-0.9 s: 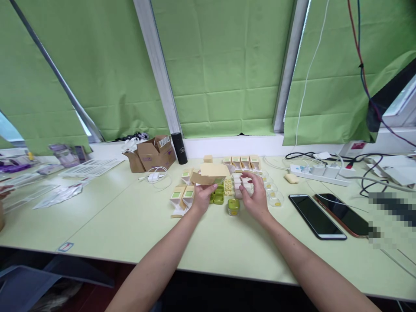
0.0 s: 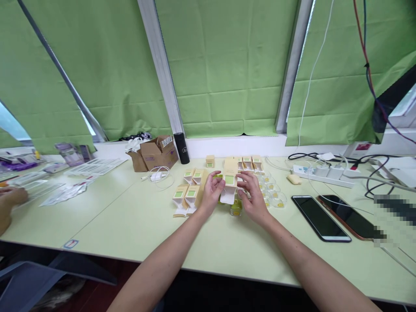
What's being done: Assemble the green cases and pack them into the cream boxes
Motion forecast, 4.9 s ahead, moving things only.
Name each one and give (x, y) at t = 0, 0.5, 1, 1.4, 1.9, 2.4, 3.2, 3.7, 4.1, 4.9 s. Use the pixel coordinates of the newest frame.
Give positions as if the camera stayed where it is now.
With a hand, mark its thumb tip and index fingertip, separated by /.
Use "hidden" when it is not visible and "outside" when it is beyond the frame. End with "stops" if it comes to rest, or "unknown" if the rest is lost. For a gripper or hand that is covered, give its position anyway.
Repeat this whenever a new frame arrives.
left hand: (224, 180)/(221, 173) (226, 184)/(222, 174) (232, 189)/(228, 177) (231, 187)/(226, 177) (231, 187)/(226, 178) (229, 188)/(230, 175) (235, 193)/(230, 175) (230, 187)/(225, 176) stops

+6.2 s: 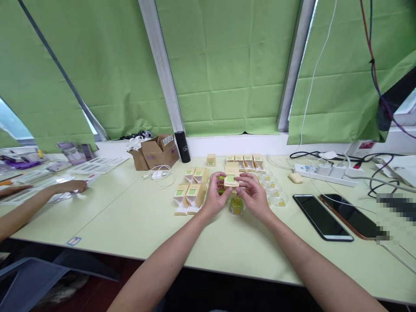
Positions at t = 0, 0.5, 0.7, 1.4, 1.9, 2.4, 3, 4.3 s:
cream cardboard box with green label: (231, 180) (231, 180) (232, 180) (235, 179) (230, 173) (222, 177) (224, 185) (237, 202)
assembled green and clear case: (237, 206) (237, 206) (237, 206) (237, 206) (237, 206) (237, 206) (238, 205) (253, 176)
right hand: (236, 188)/(235, 180) (236, 187)/(235, 181) (237, 186)/(235, 181) (238, 187)/(237, 175) (233, 194)/(228, 186) (237, 193)/(232, 194) (240, 210)/(240, 203) (251, 176)/(254, 173)

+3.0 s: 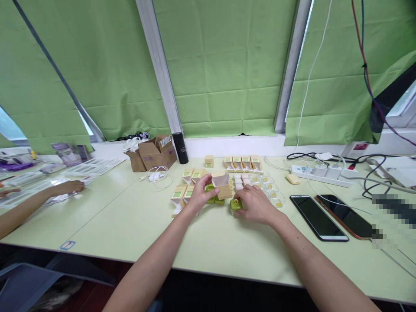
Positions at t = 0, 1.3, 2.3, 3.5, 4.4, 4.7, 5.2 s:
cream cardboard box with green label: (221, 186) (235, 203) (235, 204) stops
assembled green and clear case: (235, 206) (250, 177) (245, 178) (238, 188) (234, 199) (232, 201) (233, 203)
left hand: (222, 189)/(219, 178) (231, 206)/(233, 204) (225, 198)/(228, 182) stops
right hand: (238, 211)/(237, 205) (249, 178)/(251, 174) (247, 180)/(246, 172) (239, 192)/(239, 184) (238, 205)/(236, 199) (237, 203)/(236, 204) (240, 192)/(239, 197)

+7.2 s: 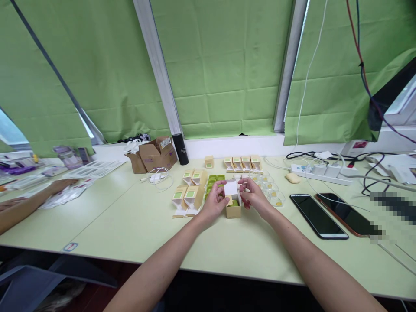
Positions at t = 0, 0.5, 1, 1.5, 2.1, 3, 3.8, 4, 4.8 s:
left hand: (234, 198)/(227, 185) (233, 198)/(227, 185) (233, 199)/(227, 185) (232, 198)/(225, 185) (233, 199)/(230, 196) (228, 202)/(227, 201) (228, 205)/(227, 207) (228, 206)/(227, 208) (219, 198)/(225, 203)
right hand: (241, 195)/(240, 184) (235, 196)/(237, 186) (234, 197)/(236, 187) (234, 197)/(235, 187) (237, 197)/(235, 189) (240, 204)/(240, 203) (240, 207)/(240, 207) (240, 208)/(239, 208) (246, 202)/(235, 189)

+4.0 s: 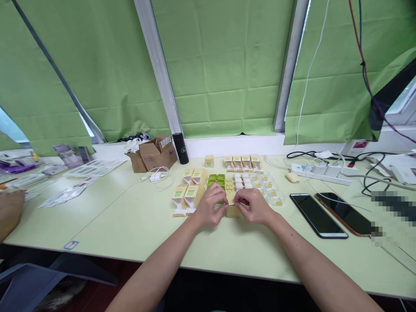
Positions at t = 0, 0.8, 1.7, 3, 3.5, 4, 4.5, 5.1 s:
cream cardboard box with green label: (233, 207) (232, 205) (233, 205) (219, 165) (210, 163) stops
left hand: (228, 205)/(227, 207) (219, 197)/(225, 202) (220, 195)/(225, 197) (214, 169)/(222, 159) (207, 165)/(210, 159) (208, 169)/(210, 162) (205, 172)/(208, 164) (206, 174)/(209, 170)
right hand: (240, 207)/(239, 208) (246, 202)/(235, 188) (248, 194)/(241, 186) (244, 192)/(241, 184) (242, 194)/(239, 186) (240, 195)/(237, 187) stops

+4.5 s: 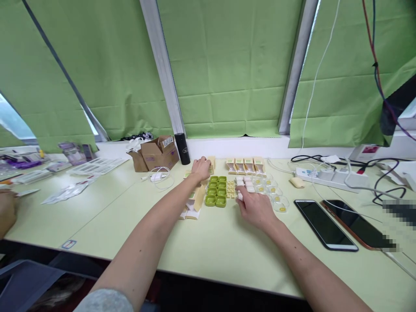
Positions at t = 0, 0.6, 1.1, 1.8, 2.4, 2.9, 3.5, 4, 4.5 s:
open green hinged case shell: (215, 202) (215, 202) (215, 202) (218, 203) (219, 202) (223, 202) (227, 198) (225, 194) (225, 192)
left hand: (206, 173)/(210, 166) (207, 176)/(211, 172) (205, 170)/(210, 166) (216, 203)/(217, 204) (216, 206)/(216, 209) (220, 208)/(220, 211) (226, 203)/(228, 202) (225, 199)/(226, 186) (226, 198)/(226, 188)
right hand: (241, 200)/(238, 192) (240, 201)/(236, 194) (234, 211)/(235, 213) (233, 216)/(233, 217) (233, 216)/(233, 217) (237, 209)/(234, 205) (233, 204)/(233, 194) (233, 200)/(233, 189) (233, 201)/(234, 184)

